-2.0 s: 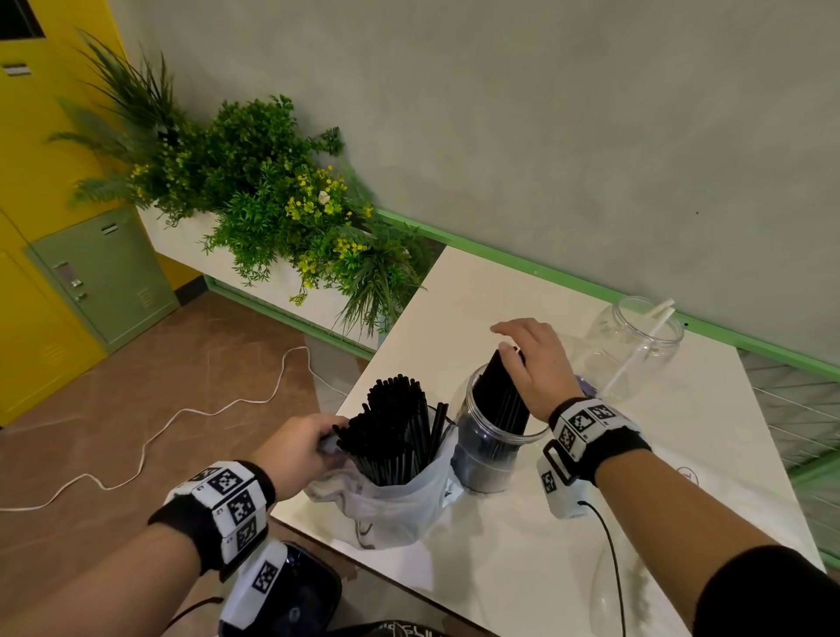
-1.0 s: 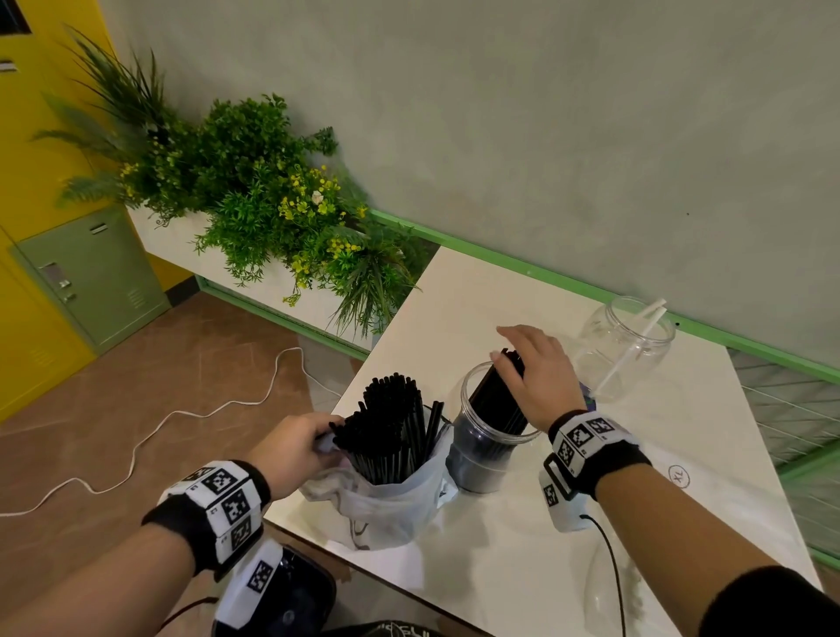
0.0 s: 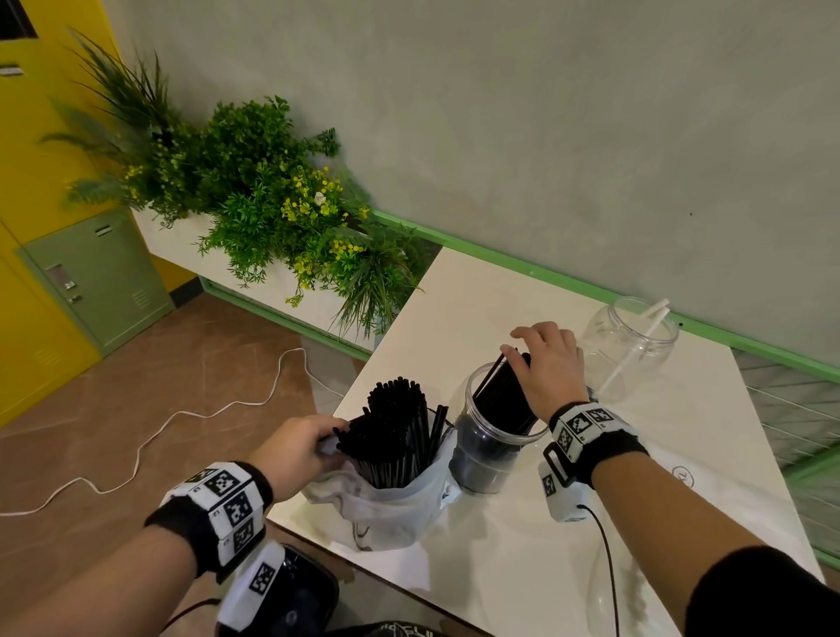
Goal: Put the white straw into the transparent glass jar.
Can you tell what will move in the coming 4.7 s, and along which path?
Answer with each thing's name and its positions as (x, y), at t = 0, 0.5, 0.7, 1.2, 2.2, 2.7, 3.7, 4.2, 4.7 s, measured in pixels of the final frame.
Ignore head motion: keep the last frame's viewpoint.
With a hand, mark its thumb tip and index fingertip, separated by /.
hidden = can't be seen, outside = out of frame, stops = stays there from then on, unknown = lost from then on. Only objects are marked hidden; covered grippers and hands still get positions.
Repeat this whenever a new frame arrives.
bunch of black straws: hidden hidden hidden (441, 441) (512, 378) (542, 377) (502, 399) (507, 398) hidden
left hand: (347, 460)/(366, 459) (347, 458)/(364, 445) (354, 461)/(366, 446) (360, 463)/(362, 447) (357, 461)/(365, 442) (359, 463)/(360, 450) (359, 462)/(366, 447) (357, 461)/(361, 449) (358, 458)/(355, 447)
right hand: (508, 347)/(515, 338) (398, 478)/(443, 382) (391, 466)/(415, 405) (408, 438)/(430, 443) (548, 312)/(567, 288) (597, 309)/(614, 297) (505, 379)/(511, 358) (547, 376)/(537, 344) (483, 364)/(491, 355)

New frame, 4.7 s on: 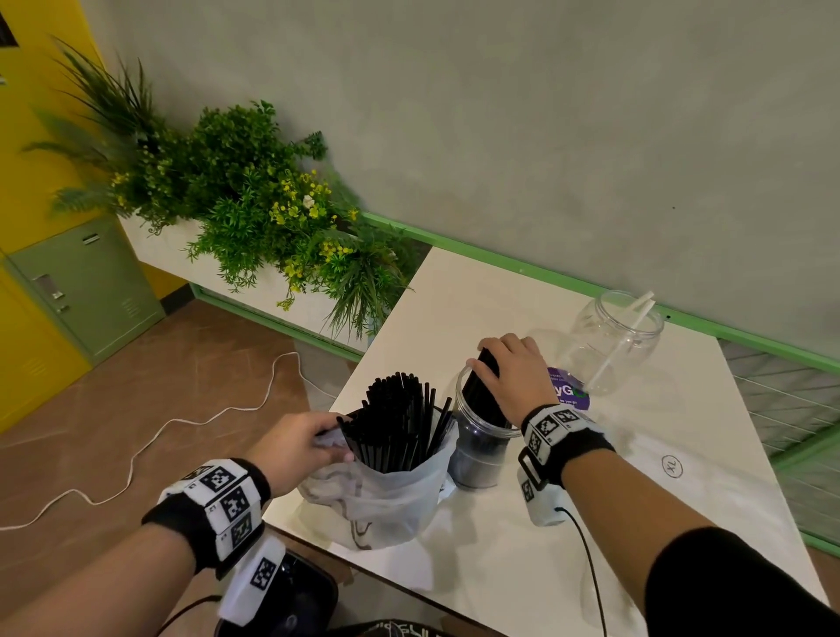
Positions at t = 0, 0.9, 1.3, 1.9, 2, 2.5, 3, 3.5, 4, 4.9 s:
bunch of black straws: hidden hidden hidden hidden hidden hidden (425, 438) (452, 411) (465, 397) (522, 370)
right hand: (472, 359)/(480, 351) (498, 336)/(503, 335) (488, 352)/(499, 321) (506, 341)/(512, 320) (503, 339)/(512, 317) (398, 467)/(452, 373) (383, 452)/(414, 434) (439, 370)/(450, 374) (473, 342)/(496, 307) (569, 300)/(597, 275)

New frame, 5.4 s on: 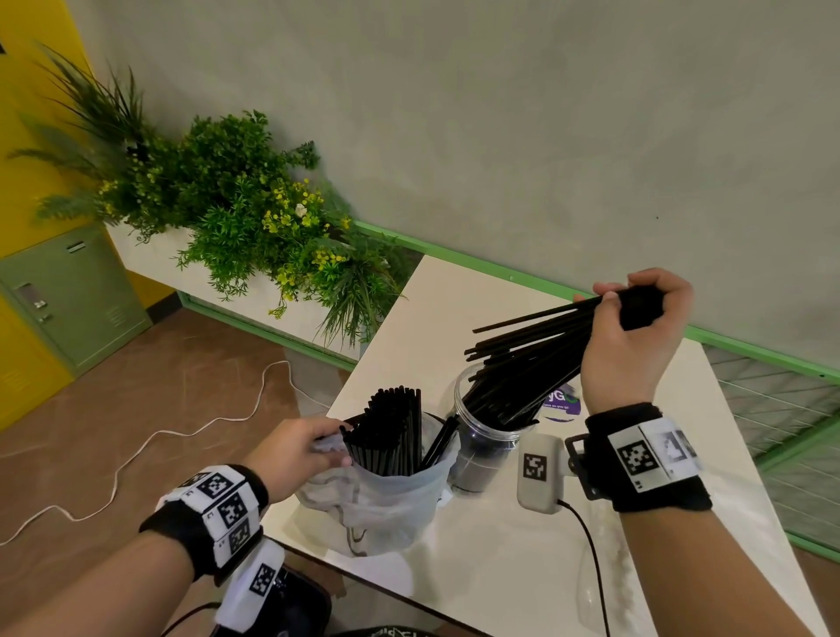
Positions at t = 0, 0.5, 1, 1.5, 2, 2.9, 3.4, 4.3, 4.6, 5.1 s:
bunch of black straws: (554, 348) (557, 365) (534, 378) (503, 397) (513, 398) hidden hidden hidden hidden hidden
left hand: (350, 458)/(342, 451) (352, 461)/(350, 455) (351, 466)/(358, 443) (348, 465)/(354, 442) (352, 463)/(358, 440) (350, 462)/(354, 445) (350, 464)/(353, 450) (348, 462)/(346, 451) (348, 463)/(350, 460) (346, 461)/(350, 448)
right hand: (616, 297)/(641, 271) (621, 325)/(642, 301) (582, 341)/(590, 320) (516, 366)/(515, 351) (523, 359)/(534, 343) (535, 376)/(532, 373) (521, 407)/(508, 404) (495, 375)/(514, 340) (465, 370)/(473, 342) (508, 363)/(506, 360)

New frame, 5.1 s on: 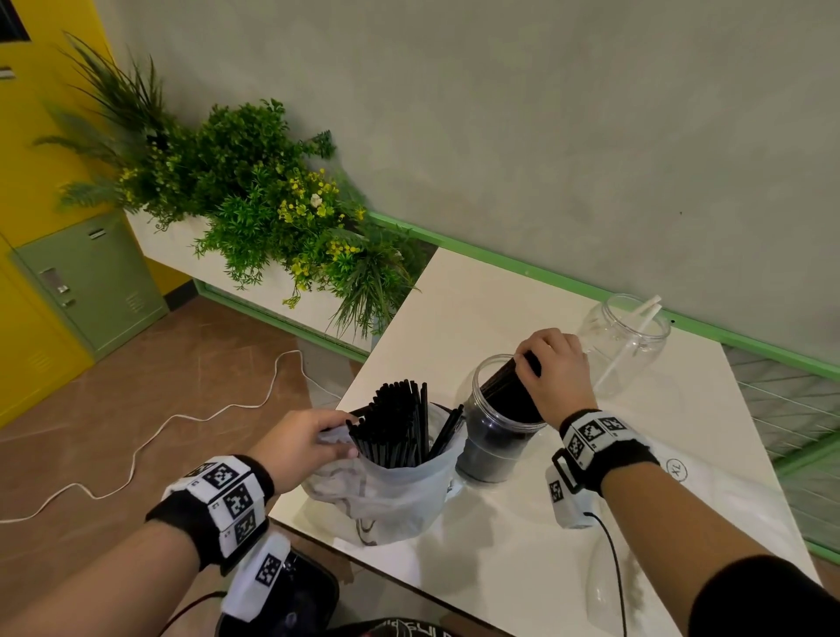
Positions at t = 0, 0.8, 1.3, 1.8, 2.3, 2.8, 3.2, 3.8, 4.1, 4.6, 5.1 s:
left hand: (359, 451)/(363, 438) (362, 450)/(363, 439) (358, 448)/(354, 445) (356, 446)/(345, 446) (357, 447)/(354, 443) (357, 446)/(356, 440) (358, 447)/(358, 444) (361, 447)/(364, 436) (360, 447)/(360, 441) (359, 448)/(358, 446) (361, 450)/(365, 439)
right hand: (522, 358)/(521, 356) (490, 368)/(496, 337) (496, 344)/(509, 336) (510, 340)/(509, 323) (515, 333)/(509, 334) (529, 389)/(552, 347) (500, 374)/(508, 324) (495, 344)/(496, 327) (497, 337)/(500, 332) (445, 411)/(453, 380) (435, 400)/(432, 384)

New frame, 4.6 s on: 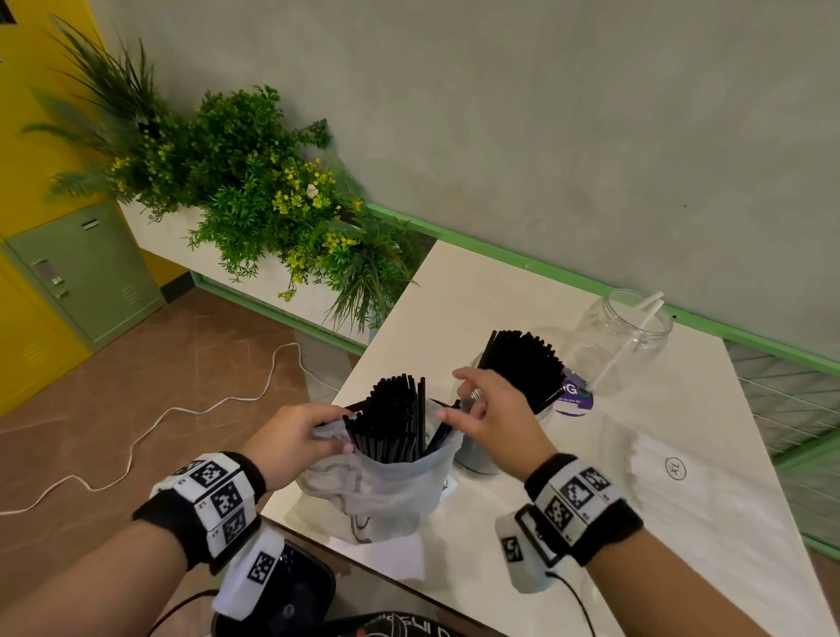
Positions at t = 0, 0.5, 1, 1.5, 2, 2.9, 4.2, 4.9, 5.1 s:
bunch of black straws: hidden hidden (420, 430) (462, 416) (535, 346) (546, 363) (508, 381) hidden hidden
left hand: (351, 448)/(349, 446) (354, 449)/(357, 438) (358, 458)/(367, 437) (357, 450)/(361, 449) (360, 448)/(372, 439) (363, 449)/(366, 448) (367, 443)/(376, 442) (360, 443)/(364, 434) (362, 442)/(362, 434)
right hand: (439, 411)/(448, 379) (429, 400)/(426, 384) (390, 473)/(408, 414) (443, 396)/(454, 406) (560, 286)/(586, 262) (571, 333)/(612, 302) (496, 368)/(493, 361) (519, 347)/(512, 341) (505, 370)/(505, 359)

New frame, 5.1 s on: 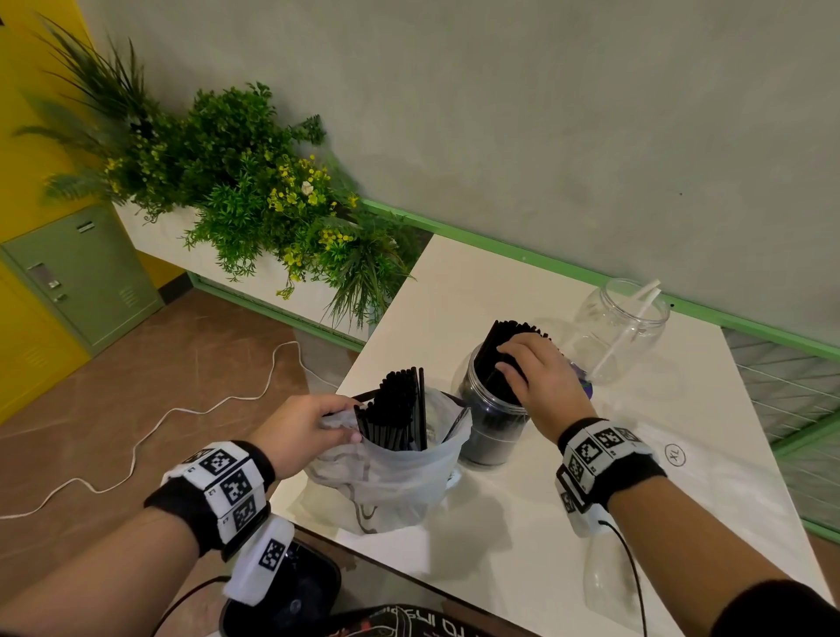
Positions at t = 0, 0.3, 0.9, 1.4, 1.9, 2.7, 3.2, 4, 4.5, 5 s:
right hand: (504, 361)/(503, 350) (518, 356)/(514, 351) (540, 368)/(542, 337) (486, 356)/(504, 318) (489, 345)/(508, 318) (485, 335)/(486, 306) (459, 342)/(466, 329) (512, 397)/(512, 368) (508, 327)/(497, 309) (506, 348)/(523, 300)

